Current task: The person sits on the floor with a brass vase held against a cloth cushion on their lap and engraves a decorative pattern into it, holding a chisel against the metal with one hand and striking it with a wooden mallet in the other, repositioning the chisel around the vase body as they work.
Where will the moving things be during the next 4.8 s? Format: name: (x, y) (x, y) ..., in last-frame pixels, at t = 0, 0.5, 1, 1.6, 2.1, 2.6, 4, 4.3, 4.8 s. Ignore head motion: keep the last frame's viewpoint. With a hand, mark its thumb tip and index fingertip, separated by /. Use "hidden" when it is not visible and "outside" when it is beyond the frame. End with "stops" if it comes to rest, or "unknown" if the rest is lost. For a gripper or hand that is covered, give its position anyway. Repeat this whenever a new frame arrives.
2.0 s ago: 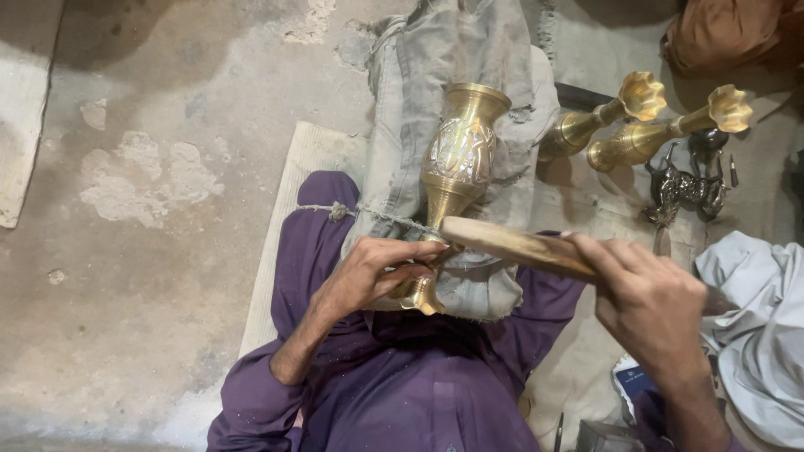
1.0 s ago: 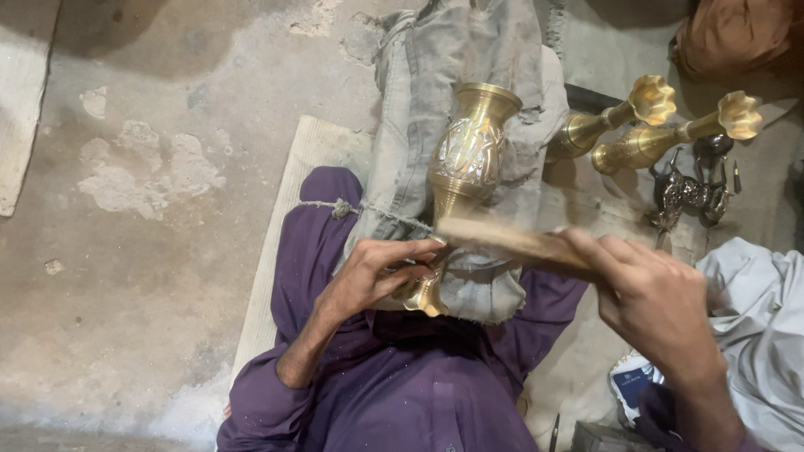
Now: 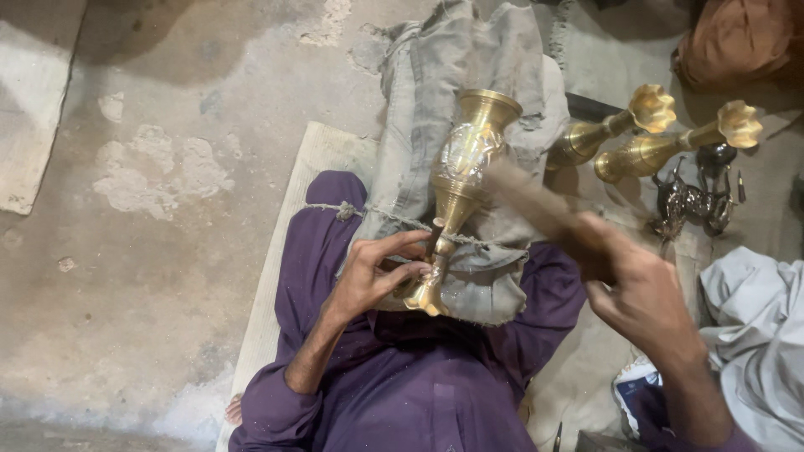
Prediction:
wooden mallet stick: (572, 234) (574, 281) (493, 346) (493, 346) (493, 346) (515, 352) (576, 165) (574, 154) (549, 151)
small metal chisel: (432, 240) (312, 234) (366, 281) (402, 300) (331, 238) (382, 212) (414, 218) (410, 212) (402, 213)
left hand: (424, 269)/(429, 232) (334, 258)/(314, 232) (378, 282)/(378, 261) (396, 295)/(404, 276) (343, 238)/(345, 228) (397, 237)/(366, 196) (425, 243)/(412, 205) (423, 242)/(406, 205) (422, 243)/(403, 210)
right hand: (588, 269)/(580, 205) (538, 303)/(561, 280) (509, 304)/(514, 295) (436, 287)/(437, 276) (527, 296)/(528, 281) (501, 332)/(508, 304) (553, 171)/(509, 128) (553, 164)/(509, 129) (546, 154)/(490, 119)

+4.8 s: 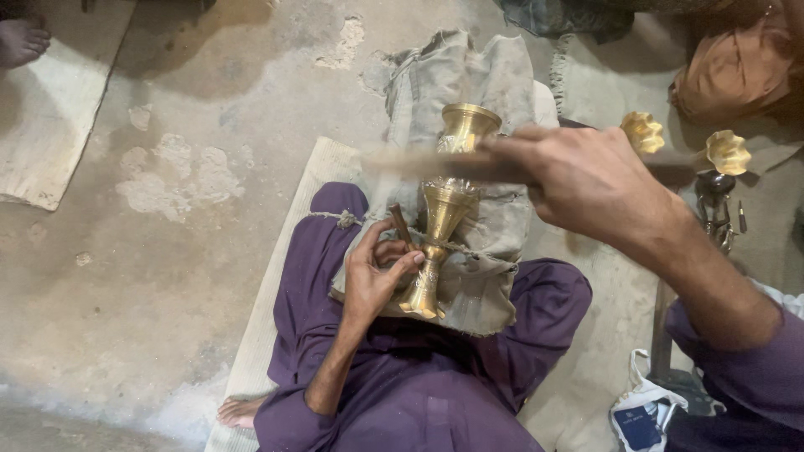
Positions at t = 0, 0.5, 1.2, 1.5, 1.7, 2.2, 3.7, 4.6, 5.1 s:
wooden mallet stick: (534, 167) (519, 166) (511, 170) (528, 169) (551, 182) (546, 187) (529, 208) (566, 224) (570, 231)
small metal chisel: (402, 226) (398, 230) (398, 234) (399, 234) (398, 237) (394, 237) (397, 247) stops
left hand: (419, 256)/(403, 223) (417, 258)/(399, 228) (417, 261)/(396, 229) (417, 258)/(395, 227) (416, 259)/(396, 231) (415, 261)/(391, 232) (416, 265)/(394, 237) stops
right hand: (537, 173)/(485, 139) (526, 171)/(473, 134) (520, 169)/(472, 146) (539, 180)/(489, 146) (536, 182)/(488, 153) (526, 191)/(479, 163) (531, 209)/(490, 168) (533, 225)/(496, 183) (536, 231)/(495, 189)

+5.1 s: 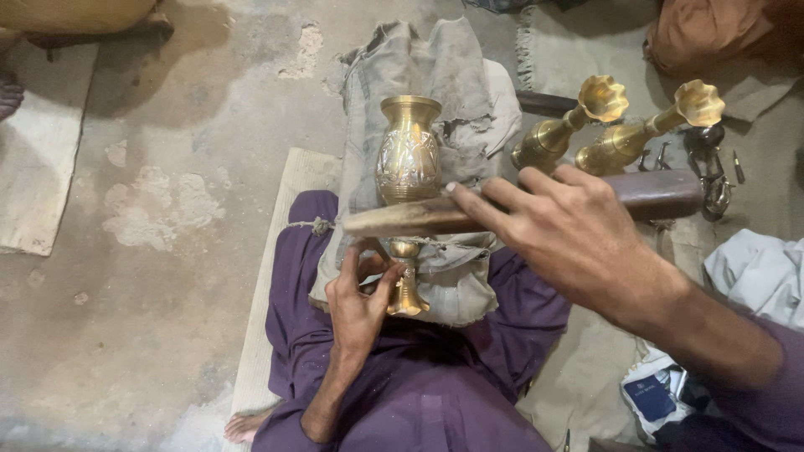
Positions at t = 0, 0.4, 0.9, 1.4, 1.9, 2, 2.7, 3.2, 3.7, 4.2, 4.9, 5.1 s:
wooden mallet stick: (525, 208) (488, 204) (509, 214) (519, 223) (527, 224) (488, 217) (515, 230) (536, 232) (532, 233) (507, 231) (523, 236) (544, 239)
small metal chisel: (379, 250) (378, 250) (380, 254) (381, 255) (379, 257) (376, 252) (377, 256) (362, 254) (379, 258) stops
left hand: (398, 265)/(374, 239) (399, 268)/(373, 239) (400, 271)/(375, 240) (398, 270)/(373, 240) (396, 271)/(369, 241) (397, 271)/(371, 244) (396, 273)/(370, 244) (382, 270)/(348, 235) (393, 273)/(371, 242) stops
right hand: (507, 213)/(459, 176) (505, 212)/(466, 174) (519, 219)/(481, 184) (525, 233)/(484, 193) (519, 233)/(480, 197) (519, 235)/(482, 194) (525, 244)/(484, 200) (563, 244)/(510, 199) (554, 241)/(505, 198) (525, 236)/(495, 207) (526, 246)/(491, 204) (531, 248)/(493, 208)

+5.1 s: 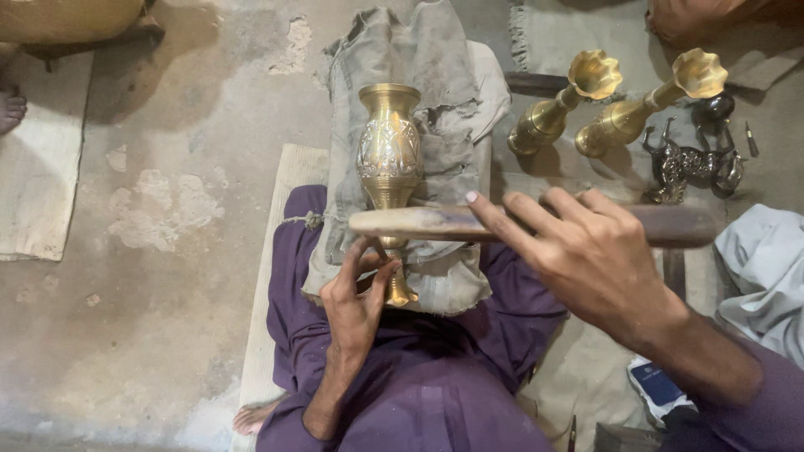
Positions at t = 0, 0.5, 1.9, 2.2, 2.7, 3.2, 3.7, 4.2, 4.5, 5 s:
wooden mallet stick: (533, 225) (526, 228) (530, 225) (533, 223) (542, 263) (493, 347) stops
small metal chisel: (379, 251) (387, 253) (398, 242) (401, 236) (263, 263) (357, 296) (383, 296) (335, 275) (324, 231) (380, 210)
left hand: (393, 266)/(368, 235) (396, 267)/(378, 237) (403, 264)/(391, 228) (406, 263)/(395, 225) (292, 276)/(265, 257) (367, 299)/(368, 280) (390, 295)/(389, 273) (358, 278)/(350, 250) (332, 236)/(331, 222) (393, 242)/(379, 193)
right hand: (524, 234)/(481, 195) (523, 230)/(484, 198) (553, 245)/(519, 196) (549, 241)/(526, 192) (518, 286)/(539, 256) (505, 290)/(510, 280) (429, 293)/(435, 281) (443, 306)/(442, 281) (520, 304)/(530, 285) (479, 348)/(499, 327)

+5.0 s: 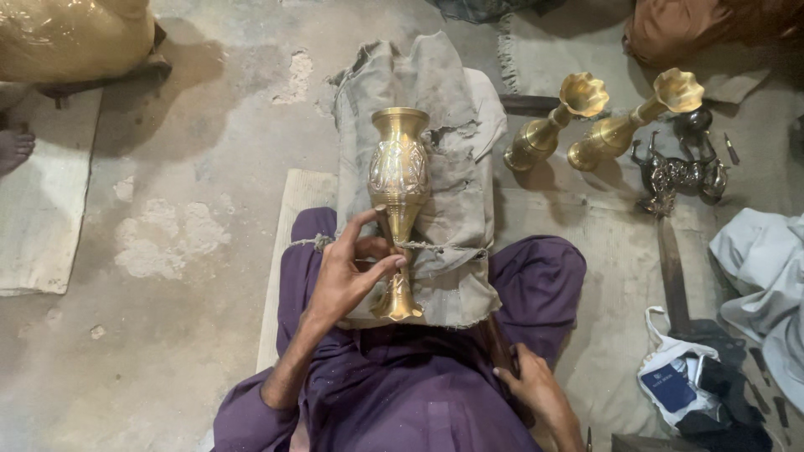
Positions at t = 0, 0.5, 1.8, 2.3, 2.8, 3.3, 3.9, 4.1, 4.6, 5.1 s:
wooden mallet stick: (505, 362) (549, 290) (524, 222) (529, 227) (521, 236) (511, 236) (540, 232) (515, 240) (520, 247) (518, 227)
small metal chisel: (386, 229) (418, 240) (425, 237) (427, 239) (429, 242) (430, 244) (431, 248) (432, 250) stops
left hand: (400, 259)/(384, 213) (412, 269)/(418, 228) (416, 262)/(423, 226) (418, 263)/(426, 227) (418, 267)/(428, 229) (420, 270)/(429, 231) (419, 270)/(429, 235) (421, 274)/(432, 238) (426, 277)/(436, 241) (427, 279)/(435, 240)
right hand: (487, 363)/(506, 342) (545, 330)/(570, 307) (513, 267)/(527, 236) (512, 258)/(529, 238) (515, 262)/(532, 233) (530, 272)/(533, 235) (525, 259)/(543, 241) (545, 270)/(547, 235) (559, 276)/(561, 238) (573, 267)/(575, 211)

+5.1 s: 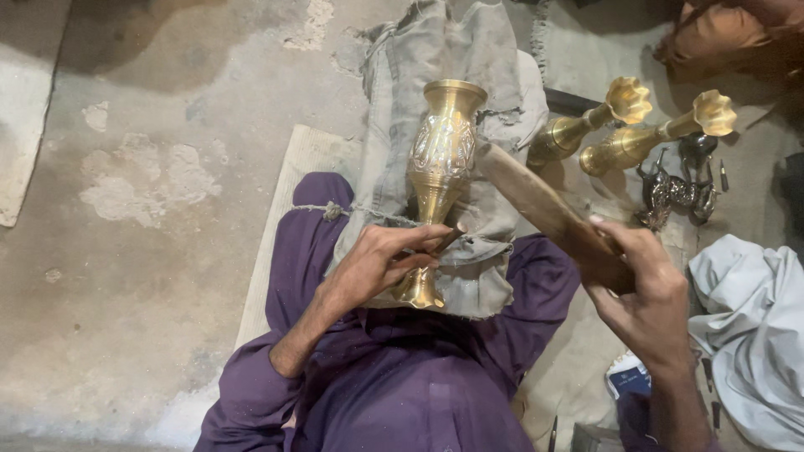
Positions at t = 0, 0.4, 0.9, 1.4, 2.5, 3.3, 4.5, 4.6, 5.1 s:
wooden mallet stick: (565, 230) (578, 241) (579, 226) (582, 241) (564, 221) (555, 227) (416, 277) (418, 264) (574, 253)
small metal chisel: (448, 240) (448, 240) (445, 244) (444, 246) (434, 248) (428, 248) (384, 301) (380, 305) (321, 244)
left hand: (435, 263)/(449, 225) (433, 266)/(446, 226) (430, 267)/(444, 231) (430, 269)/(444, 234) (420, 270)/(429, 234) (417, 269)/(425, 234) (382, 291)/(374, 285) (386, 301)/(387, 281) (327, 241)/(332, 229)
right hand: (583, 271)/(599, 218) (577, 276)/(582, 213) (572, 263)/(587, 211) (592, 274)/(595, 213) (589, 255)/(589, 198) (596, 257)/(586, 204) (444, 297)/(444, 269) (437, 291)/(441, 265) (491, 275)/(516, 262)

